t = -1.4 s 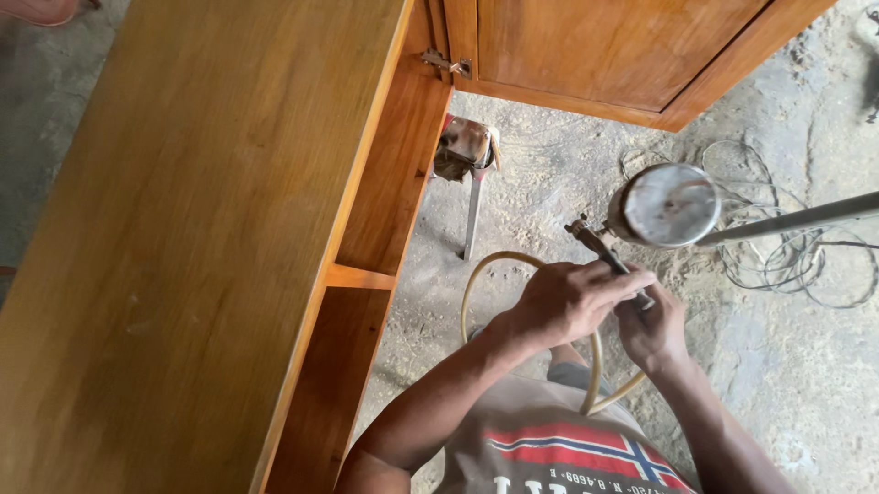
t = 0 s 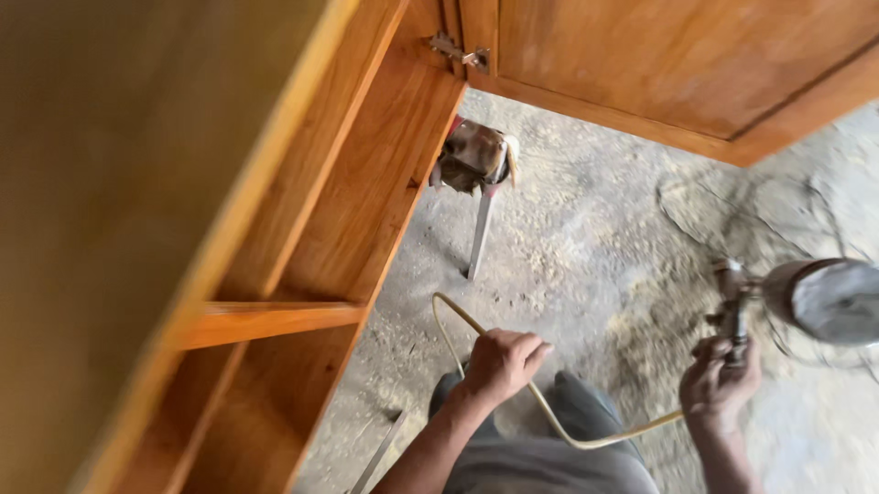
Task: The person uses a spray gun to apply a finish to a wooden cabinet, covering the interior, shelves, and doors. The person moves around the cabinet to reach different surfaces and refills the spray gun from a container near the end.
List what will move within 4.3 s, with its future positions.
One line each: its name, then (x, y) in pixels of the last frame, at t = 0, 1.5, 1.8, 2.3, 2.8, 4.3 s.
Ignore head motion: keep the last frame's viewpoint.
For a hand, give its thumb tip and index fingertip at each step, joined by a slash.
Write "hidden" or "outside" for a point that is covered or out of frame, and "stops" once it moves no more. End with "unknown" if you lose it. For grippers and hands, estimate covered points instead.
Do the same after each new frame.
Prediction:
metal spray gun with cup: (783, 299) (693, 258) (638, 239) (502, 223) (395, 387) outside
yellowish air hose: (543, 401) (580, 300) (559, 312) (506, 350) (510, 440) (481, 484)
left hand: (551, 342)/(534, 349) (579, 268)/(574, 267) (557, 272)/(553, 274) (473, 329)/(469, 331) (476, 438)/(474, 441) outside
right hand: (728, 335)/(727, 317) (686, 272)/(688, 243) (642, 262)/(626, 237) (522, 247)/(498, 237) (439, 403)/(417, 399) outside/(268, 486)

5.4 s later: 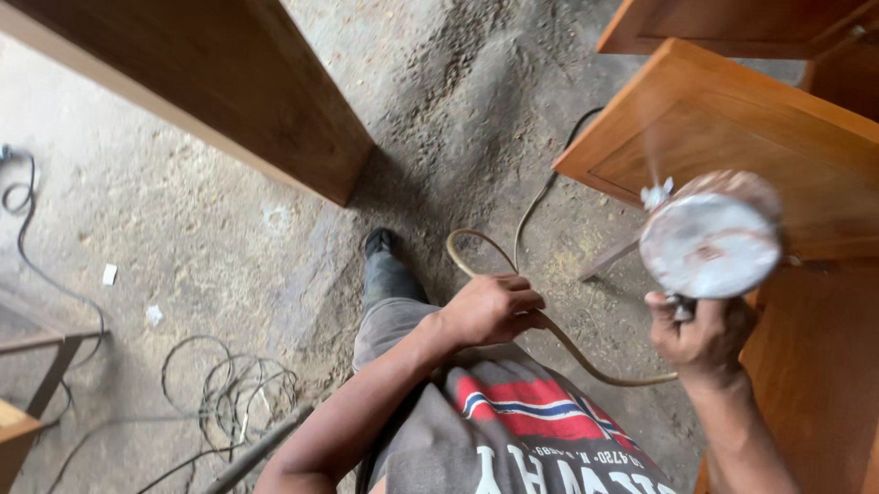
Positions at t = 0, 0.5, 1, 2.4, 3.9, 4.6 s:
metal spray gun with cup: (698, 247) (575, 242) (749, 191) (531, 167) (747, 302) (630, 273)
yellowish air hose: (570, 346) (562, 356) (524, 320) (360, 108) (578, 371) (582, 388)
left hand: (541, 326)/(537, 311) (539, 335)/(534, 325) (495, 285)/(499, 273) (376, 185)/(382, 179) (555, 351)/(554, 339) (561, 365)/(557, 355)
right hand: (650, 294)/(694, 251) (577, 288)/(600, 270) (674, 264)/(712, 254) (480, 205)/(505, 231) (689, 338)/(736, 305) (622, 324)/(653, 312)

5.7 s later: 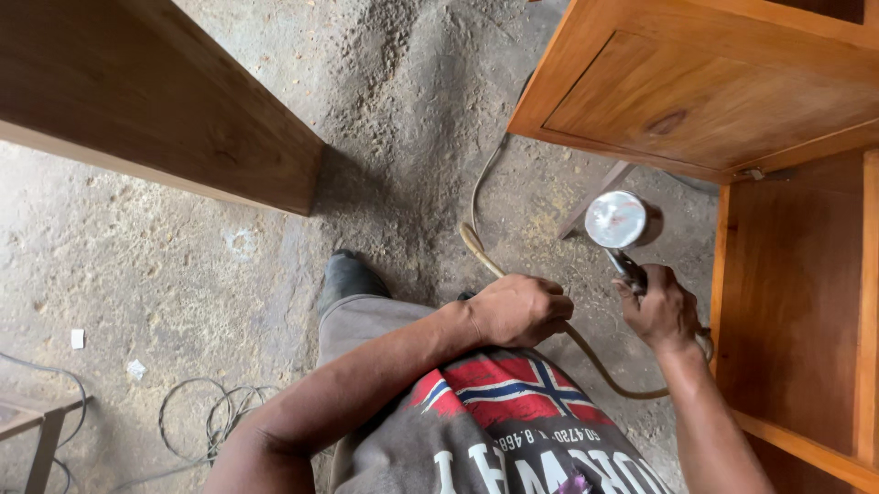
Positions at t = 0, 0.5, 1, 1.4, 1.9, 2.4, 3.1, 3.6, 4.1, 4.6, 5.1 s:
metal spray gun with cup: (617, 231) (823, 272) (642, 247) (824, 265) (691, 253) outside (754, 256) (863, 263) (748, 252) outside (740, 282)
yellowish air hose: (588, 350) (598, 340) (603, 357) (609, 347) (608, 359) (609, 346) (612, 361) (620, 355) (615, 366) (618, 347) (533, 313)
left hand: (561, 330)/(555, 320) (566, 326)/(566, 316) (575, 340)/(573, 331) (575, 328)/(577, 319) (575, 335)/(572, 325) (575, 330)/(574, 314) (581, 340)/(580, 330) (584, 338)/(587, 324) (582, 342)/(585, 330) (574, 323)/(581, 311) (500, 290)/(510, 280)
right hand: (621, 283)/(648, 267) (744, 296)/(788, 262) (644, 296)/(674, 283) (764, 301)/(803, 272) (673, 298)/(701, 293) (799, 316)/(852, 295) (721, 302)/(750, 306) (784, 304)/(816, 303) (707, 303)/(734, 313) (812, 310)/(836, 319) (681, 292)/(672, 292)

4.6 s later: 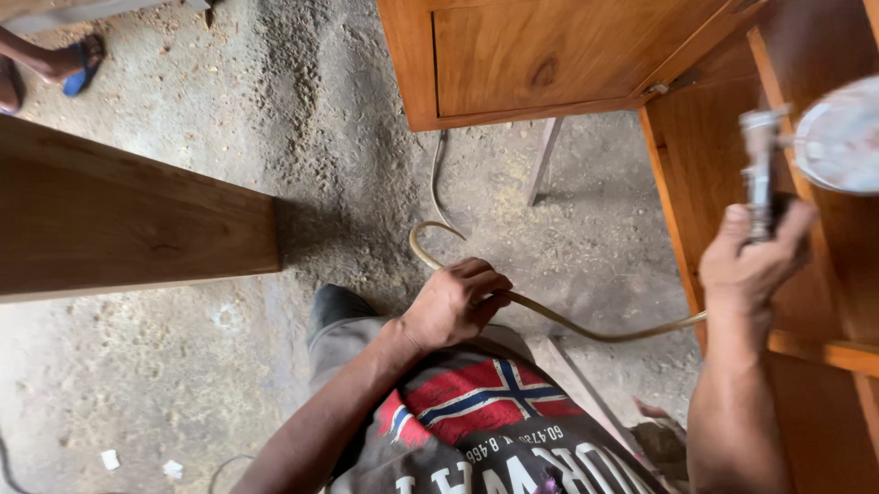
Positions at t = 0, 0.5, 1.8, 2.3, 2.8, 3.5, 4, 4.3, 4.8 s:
metal spray gun with cup: (817, 144) (677, 200) (676, 184) (554, 207) (580, 191) outside outside (654, 186) (295, 116)
yellowish air hose: (549, 314) (464, 308) (502, 316) (491, 326) (469, 322) (420, 306) (348, 223) (227, 188) (221, 136)
left hand: (502, 305)/(505, 291) (424, 297)/(429, 285) (468, 312)/(475, 303) (464, 318)/(470, 306) (437, 314)/(443, 301) (368, 286)/(370, 266) (307, 193)/(318, 179) (213, 129)/(223, 119) (202, 86)/(210, 78)
right hand: (732, 211)/(762, 211) (625, 230)/(619, 231) (630, 210)/(629, 221) (547, 257)/(543, 258) (557, 252)/(558, 250) (569, 70)/(536, 58) (613, 119)/(598, 146) (561, 332)/(548, 325) (190, 176)/(258, 164)

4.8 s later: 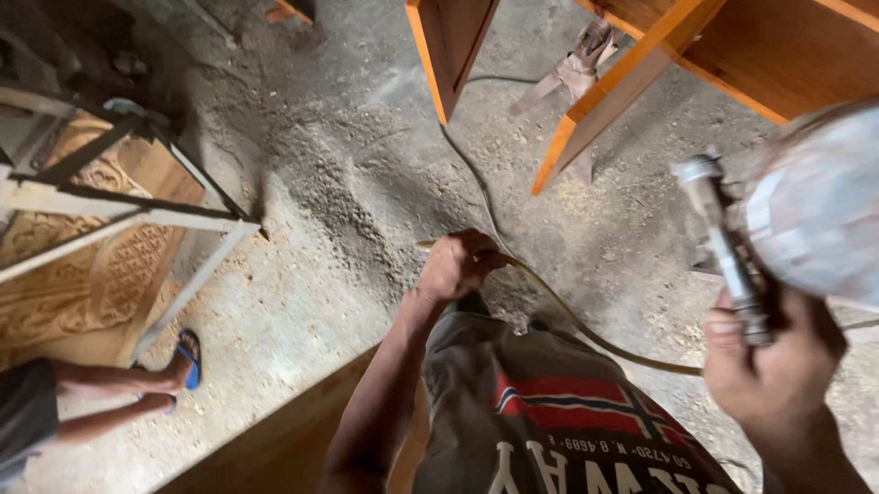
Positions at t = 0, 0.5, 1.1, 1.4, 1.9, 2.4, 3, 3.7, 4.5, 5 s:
metal spray gun with cup: (790, 220) (514, 233) (557, 204) (524, 159) (420, 138) (422, 137) (635, 70) hidden hidden outside
yellowish air hose: (543, 285) (458, 269) (426, 245) (391, 201) (334, 156) (343, 170) (381, 201) (550, 244) (738, 240) (741, 268)
left hand: (503, 265)/(501, 256) (448, 250)/(443, 243) (411, 225)/(411, 218) (377, 174)/(377, 165) (329, 144)/(329, 134) (337, 158)/(336, 149) (372, 170)/(383, 160) (489, 225)/(496, 220) (688, 248)/(681, 238) (690, 253)/(689, 246)
right hand: (726, 297)/(744, 264) (508, 269)/(536, 261) (526, 254)/(543, 254) (464, 216)/(495, 212) (396, 174)/(417, 166) (397, 184)/(420, 183) (566, 141)/(582, 203) outside unknown

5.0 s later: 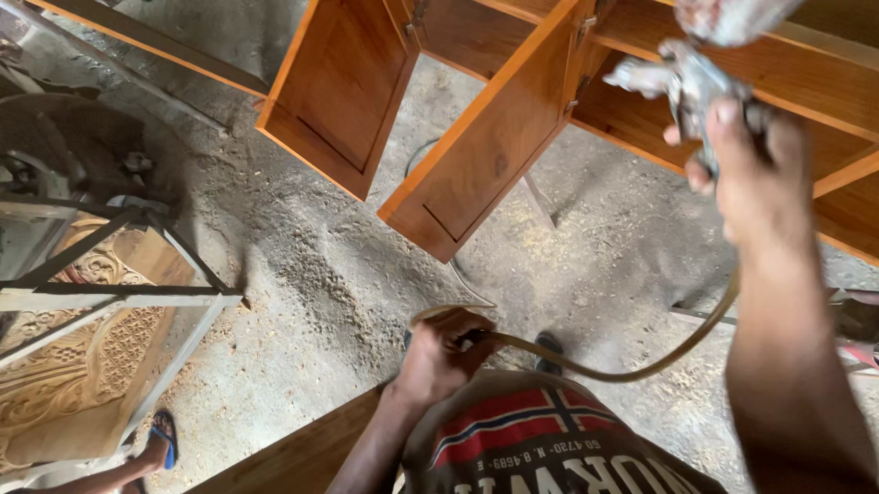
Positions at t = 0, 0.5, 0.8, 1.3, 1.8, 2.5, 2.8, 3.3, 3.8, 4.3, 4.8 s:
metal spray gun with cup: (698, 69) (664, 158) (644, 176) (612, 173) (534, 281) (589, 223) (643, 166) (571, 190) outside outside outside
yellowish air hose: (543, 353) (490, 346) (500, 346) (538, 360) (472, 313) (553, 377) (559, 370) (537, 366) (639, 371) (805, 353) (861, 311)
left hand: (494, 338)/(491, 331) (440, 329)/(437, 324) (460, 344)/(463, 339) (513, 354)/(504, 354) (538, 369)/(529, 357) (530, 369)/(521, 358) (533, 368)/(527, 357) (513, 362)/(506, 349) (621, 356)/(625, 337) (805, 330)/(824, 310) (877, 283)/outside
right hand: (726, 88)/(690, 102) (669, 177)/(633, 190) (634, 192)/(608, 206) (599, 218)/(598, 232) (564, 323)/(565, 325) (598, 281)/(592, 284) (639, 226)/(630, 230) (602, 270)/(580, 264) (817, 373)/(814, 354) outside outside

